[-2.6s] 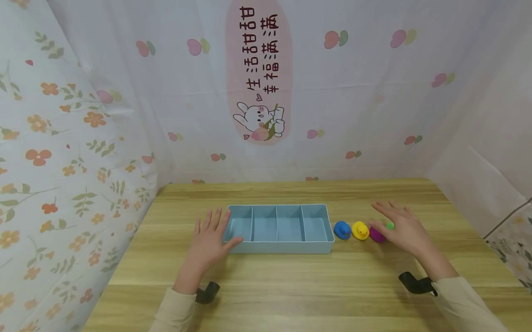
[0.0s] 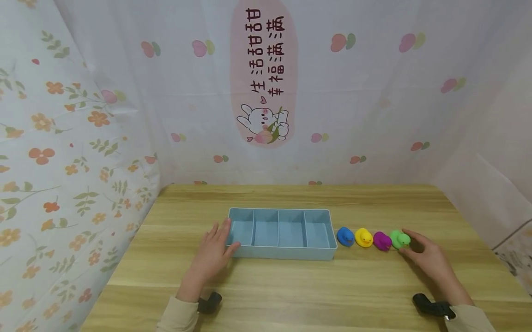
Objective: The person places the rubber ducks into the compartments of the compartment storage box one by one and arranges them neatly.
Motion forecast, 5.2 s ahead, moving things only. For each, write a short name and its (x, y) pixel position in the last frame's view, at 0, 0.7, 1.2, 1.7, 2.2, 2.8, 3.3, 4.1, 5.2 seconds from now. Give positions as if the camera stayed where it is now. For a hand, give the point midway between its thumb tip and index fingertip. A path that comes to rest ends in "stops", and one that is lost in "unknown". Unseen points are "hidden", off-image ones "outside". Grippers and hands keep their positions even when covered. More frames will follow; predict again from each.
green rubber duck: (400, 239) (401, 238) (400, 232) (390, 227) (377, 223) (364, 220) (351, 218) (327, 220) (308, 220)
right hand: (406, 239) (409, 239) (408, 233) (398, 227) (385, 222) (372, 220) (359, 219) (334, 221) (315, 221)

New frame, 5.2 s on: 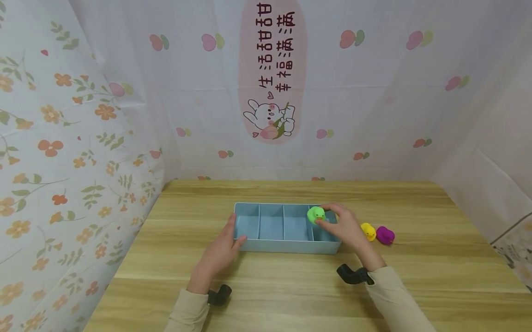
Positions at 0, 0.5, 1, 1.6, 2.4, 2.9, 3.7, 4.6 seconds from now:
green rubber duck: (316, 215) (303, 215) (294, 214) (280, 213) (257, 211) (248, 218) (244, 222) (243, 227)
right hand: (320, 216) (308, 217) (299, 216) (284, 213) (259, 213) (248, 219) (245, 225) (249, 230)

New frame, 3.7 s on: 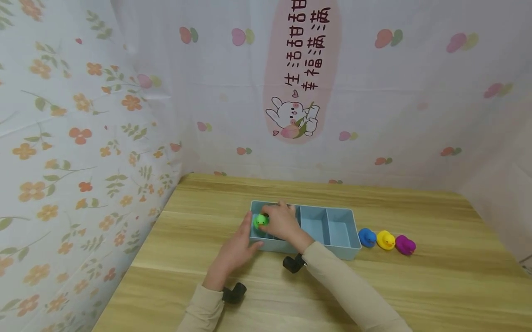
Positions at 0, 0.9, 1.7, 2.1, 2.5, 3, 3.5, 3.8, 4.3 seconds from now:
right hand: (262, 224) (265, 229) (265, 223) (268, 220) (273, 220) (285, 218) (297, 219) (302, 219) (309, 220)

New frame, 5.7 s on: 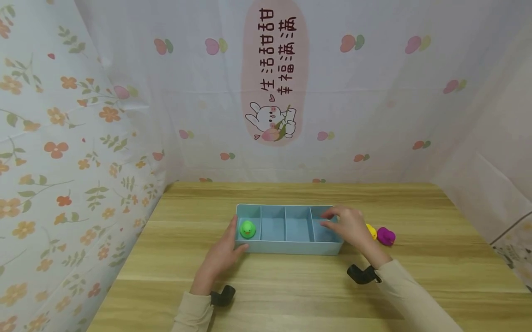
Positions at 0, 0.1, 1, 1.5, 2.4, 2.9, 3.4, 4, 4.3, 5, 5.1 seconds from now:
right hand: (325, 222) (329, 223) (353, 224) (371, 223) (391, 228) (394, 236) (391, 237) (389, 237) (391, 236) (391, 230) (390, 231)

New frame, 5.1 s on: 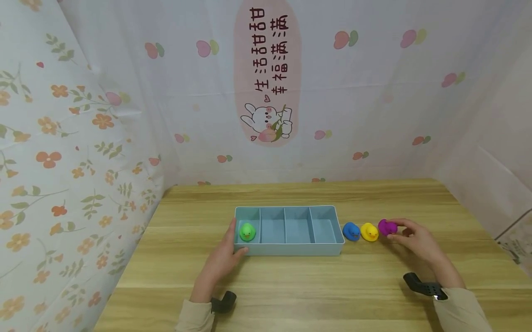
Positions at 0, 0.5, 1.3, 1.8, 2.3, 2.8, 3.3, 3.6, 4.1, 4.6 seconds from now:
purple rubber duck: (387, 228) (385, 227) (370, 221) (357, 218) (348, 217) (340, 216) (334, 215) (330, 215) (323, 216) (315, 217)
right hand: (392, 229) (389, 228) (375, 222) (361, 220) (353, 220) (343, 218) (338, 217) (334, 218) (326, 219) (317, 219)

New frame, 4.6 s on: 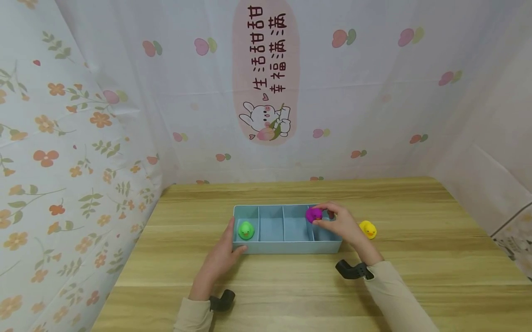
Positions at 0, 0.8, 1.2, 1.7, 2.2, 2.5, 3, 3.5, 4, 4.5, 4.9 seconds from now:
purple rubber duck: (313, 215) (309, 215) (305, 215) (300, 214) (295, 215) (293, 214) (287, 214) (278, 216) (274, 218) (271, 221) (269, 225)
right hand: (316, 218) (311, 217) (307, 216) (302, 216) (297, 217) (295, 217) (289, 216) (278, 218) (274, 221) (271, 225) (271, 228)

